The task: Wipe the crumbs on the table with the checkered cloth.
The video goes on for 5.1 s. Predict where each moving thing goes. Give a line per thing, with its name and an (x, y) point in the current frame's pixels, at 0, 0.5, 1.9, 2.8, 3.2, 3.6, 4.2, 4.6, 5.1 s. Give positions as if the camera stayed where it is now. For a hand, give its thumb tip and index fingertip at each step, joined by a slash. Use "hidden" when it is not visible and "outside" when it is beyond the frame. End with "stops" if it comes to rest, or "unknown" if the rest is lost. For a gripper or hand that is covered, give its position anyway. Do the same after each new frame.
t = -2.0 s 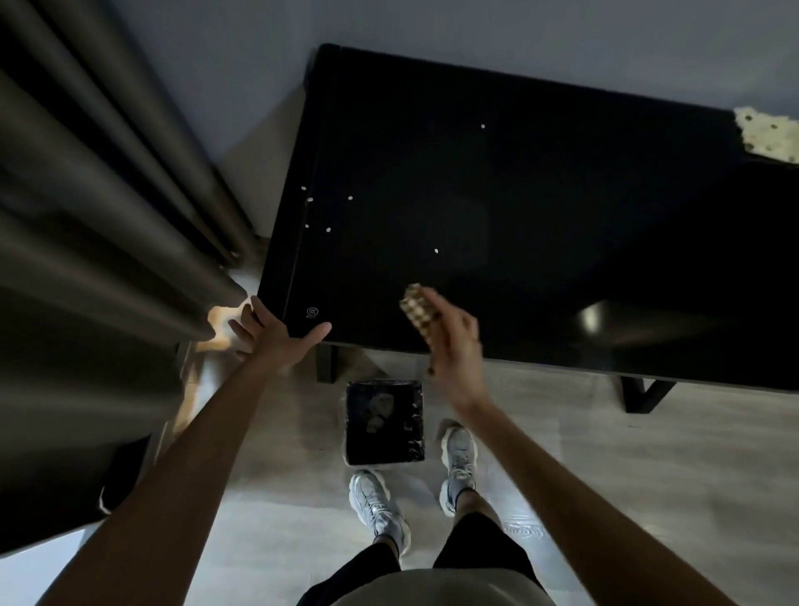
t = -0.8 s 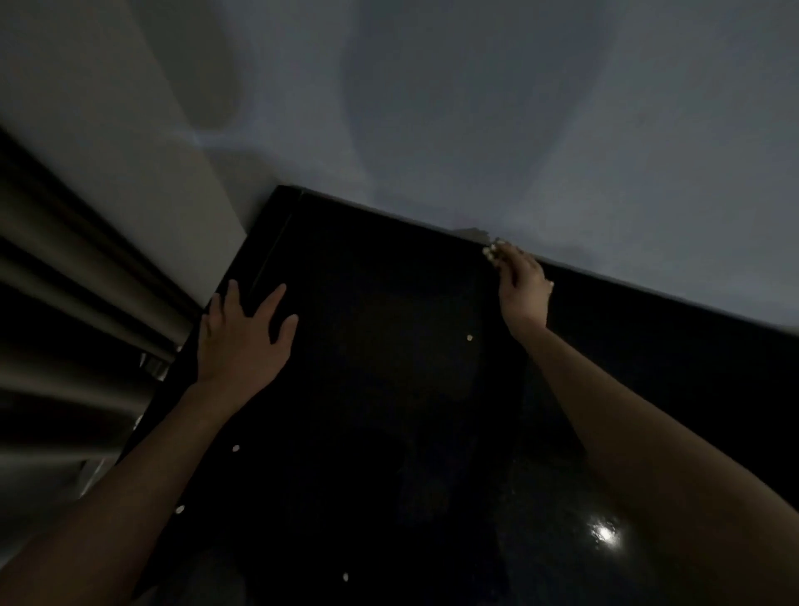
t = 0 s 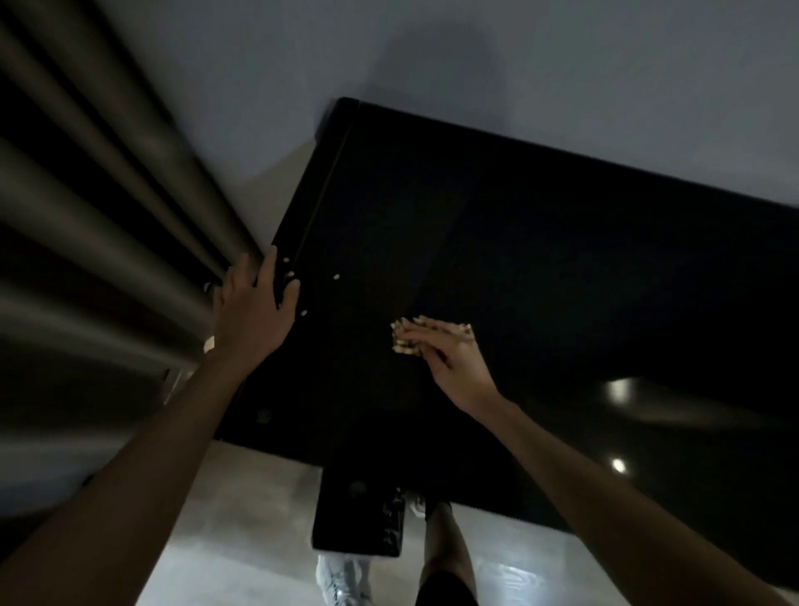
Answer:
checkered cloth: (412, 337) (324, 471) (393, 123) (286, 277) (290, 453) (291, 473) (487, 250) (436, 155) (345, 298)
white crumbs: (307, 281) (307, 281) (307, 281) (289, 307) (356, 370) stops
left hand: (293, 282)/(270, 250) (238, 374)/(229, 343) (252, 258)/(265, 254) (199, 377)/(211, 357) (168, 442)/(187, 406) (176, 437)/(193, 393) (278, 295)/(272, 265) (277, 272)/(274, 249) (256, 314)/(257, 286)
right hand: (425, 347)/(401, 332) (340, 477)/(313, 465) (394, 117)/(393, 109) (281, 285)/(264, 283) (277, 469)/(255, 469) (311, 475)/(278, 458) (487, 253)/(493, 233) (433, 157)/(430, 143) (352, 313)/(323, 293)

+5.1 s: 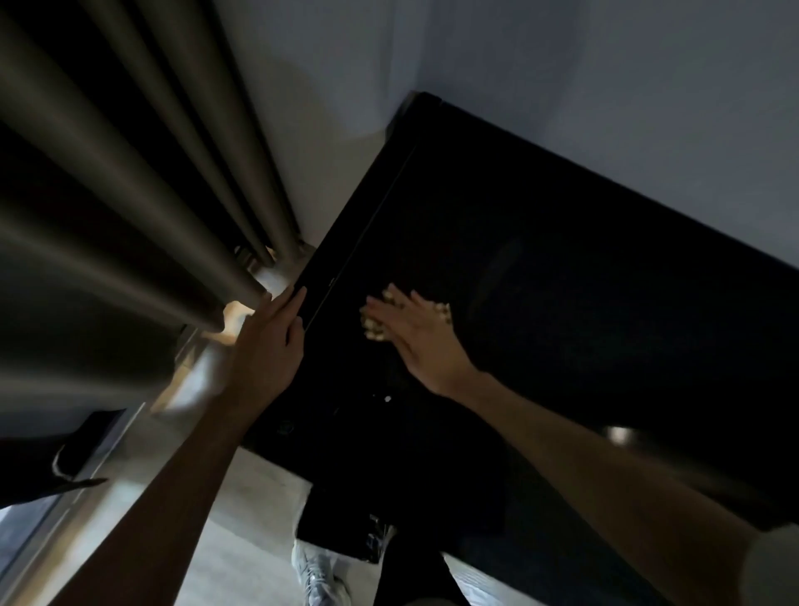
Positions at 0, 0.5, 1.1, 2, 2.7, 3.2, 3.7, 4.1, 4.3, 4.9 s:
checkered cloth: (390, 316) (331, 521) (550, 416) (366, 412) (288, 361) (278, 527) (405, 494) (609, 591) outside outside
left hand: (297, 317)/(302, 285) (253, 394)/(262, 354) (286, 375)/(291, 339) (244, 397)/(263, 357) (200, 445)/(218, 402) (200, 463)/(227, 410) (294, 488)/(333, 434) (518, 600)/(538, 545) outside outside
right hand: (393, 332)/(369, 307) (319, 535)/(297, 503) (549, 420)/(559, 386) (363, 432)/(333, 397) (303, 374)/(283, 340) (300, 540)/(273, 504) (391, 518)/(399, 465) outside/(601, 564) outside outside

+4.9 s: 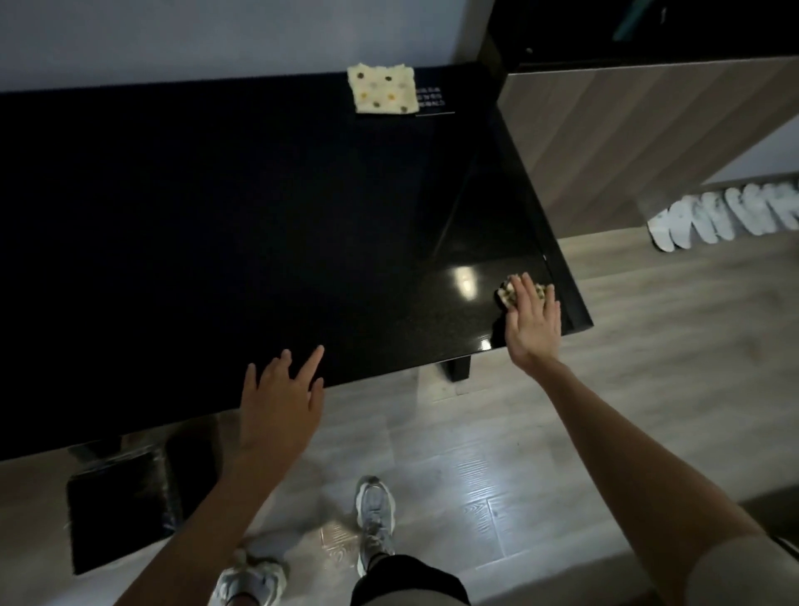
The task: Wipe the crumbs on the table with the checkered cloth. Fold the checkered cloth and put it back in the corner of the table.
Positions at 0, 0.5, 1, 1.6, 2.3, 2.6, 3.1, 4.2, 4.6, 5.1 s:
checkered cloth: (517, 294) (426, 314) (541, 282) (509, 181) (443, 166) (429, 152) (394, 109) (359, 212) (360, 178) (364, 116)
left hand: (318, 378)/(315, 343) (327, 353)/(324, 316) (388, 275)/(389, 246) (393, 185)/(396, 160) (426, 128)/(411, 100) (419, 115)/(415, 96) (362, 100)/outside (304, 242)/(304, 235) (276, 160)/(274, 156) (273, 105)/(270, 100)
right hand: (513, 308)/(517, 277) (439, 339)/(418, 304) (533, 283)/(546, 253) (506, 166)/(512, 148) (453, 116)/(449, 105) (449, 91)/(456, 83) outside (418, 228)/(416, 217) (431, 117)/(422, 114) (467, 91)/(454, 78)

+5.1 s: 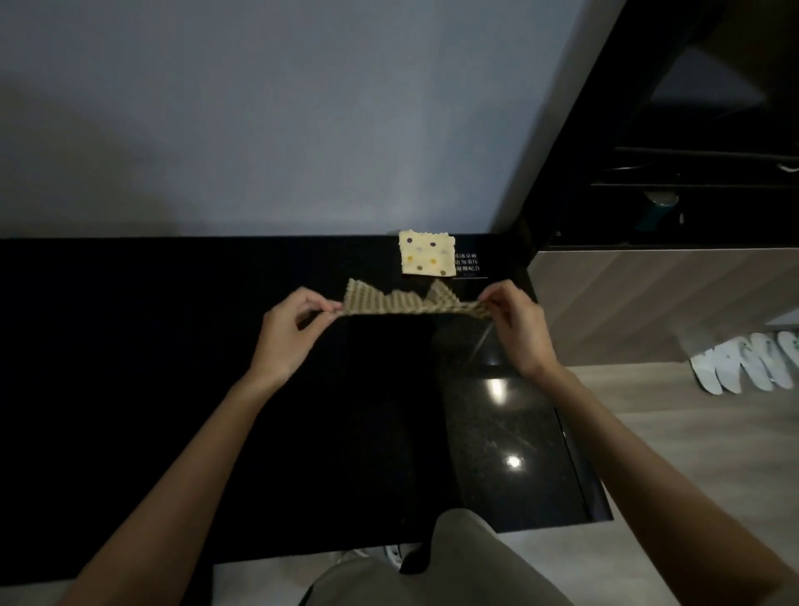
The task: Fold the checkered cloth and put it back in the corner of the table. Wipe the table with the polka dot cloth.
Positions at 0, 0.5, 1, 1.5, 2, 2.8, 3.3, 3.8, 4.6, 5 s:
checkered cloth: (406, 301) (404, 379) (404, 375) (405, 369) (467, 341) (485, 271) (489, 256) stops
polka dot cloth: (427, 254) (427, 254) (427, 254) (427, 254) (427, 254) (427, 254) (429, 250) (414, 256) (410, 249) (387, 322)
left hand: (333, 314)/(331, 313) (344, 368)/(344, 364) (397, 397)/(393, 370) (401, 397)/(402, 394) (437, 331)/(440, 325) (465, 240)/(465, 240) (409, 252)/(411, 238) (357, 284)/(354, 264) (341, 302)/(340, 276) (336, 302)/(338, 278)
right hand: (493, 308)/(482, 300) (467, 369)/(455, 363) (409, 339)/(405, 332) (411, 335)/(413, 341) (510, 324)/(509, 326) (512, 240)/(509, 238) (441, 238)/(438, 221) (395, 250)/(396, 232) (391, 240)/(395, 223) (382, 317)/(371, 296)

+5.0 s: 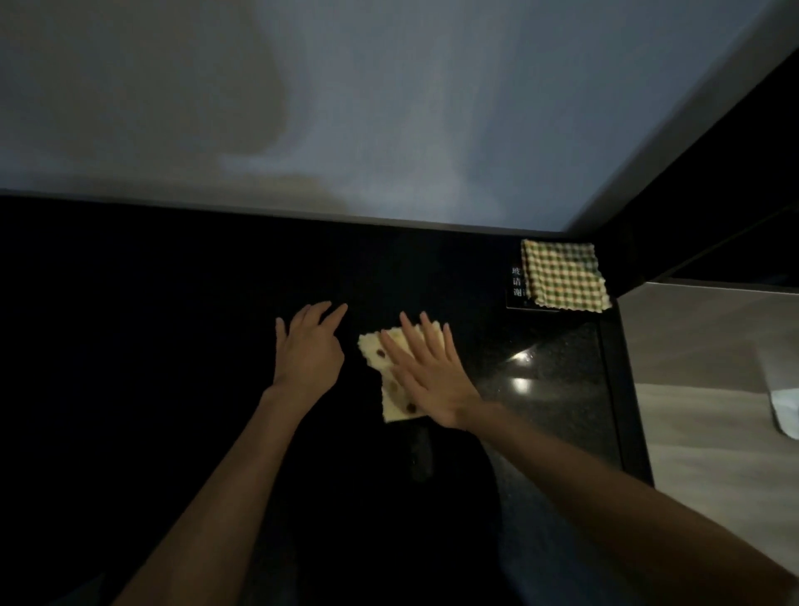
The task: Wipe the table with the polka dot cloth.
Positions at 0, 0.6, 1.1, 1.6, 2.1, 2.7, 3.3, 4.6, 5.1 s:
polka dot cloth: (402, 370) (427, 423) (464, 561) outside (471, 552) (458, 315) (481, 402) (398, 380) (567, 428)
left hand: (330, 335)/(338, 297) (413, 423)/(419, 393) (437, 508)/(441, 494) outside/(395, 597) (346, 432)/(349, 388) (331, 341)/(337, 306) (328, 347)/(339, 297) (296, 382)/(297, 330) (368, 401)/(371, 354)
right hand: (394, 365)/(383, 329) (452, 430)/(454, 419) (505, 561)/(539, 558) outside (404, 506)/(479, 464) (405, 285)/(438, 251) (452, 417)/(452, 371) (343, 394)/(342, 347) (535, 388)/(570, 359)

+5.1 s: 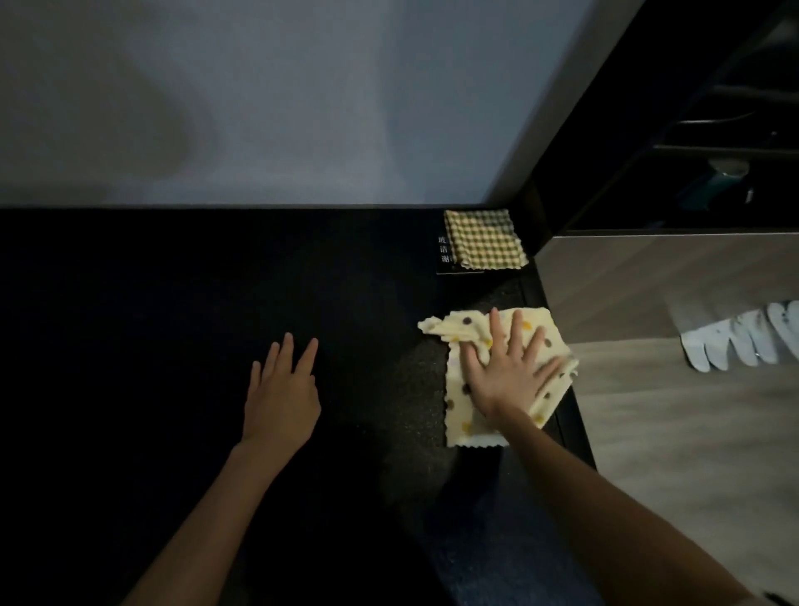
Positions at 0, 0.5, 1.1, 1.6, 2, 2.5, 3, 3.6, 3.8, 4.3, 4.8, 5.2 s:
polka dot cloth: (502, 372) (387, 332) (519, 374) (565, 560) (461, 510) (402, 344) (468, 533) (529, 454) (473, 383) (363, 498) (400, 553) (368, 286)
left hand: (313, 373)/(311, 329) (303, 378)/(301, 336) (312, 381)/(307, 325) (336, 442)/(344, 388) (283, 461)/(291, 405) (255, 469)/(266, 410) (254, 474)/(265, 416) (251, 457)/(261, 413) (248, 461)/(262, 417) (246, 474)/(263, 411) (231, 458)/(251, 398) (186, 372)/(184, 337)
right hand: (470, 341)/(498, 311) (355, 331)/(346, 296) (482, 368)/(497, 327) (524, 544)/(547, 490) (387, 499)/(413, 436) (344, 339)/(360, 313) (426, 551)/(426, 488) (489, 421)/(518, 381) (425, 361)/(453, 318) (306, 534)/(309, 460) (349, 580)/(354, 496) (311, 278)/(335, 238)

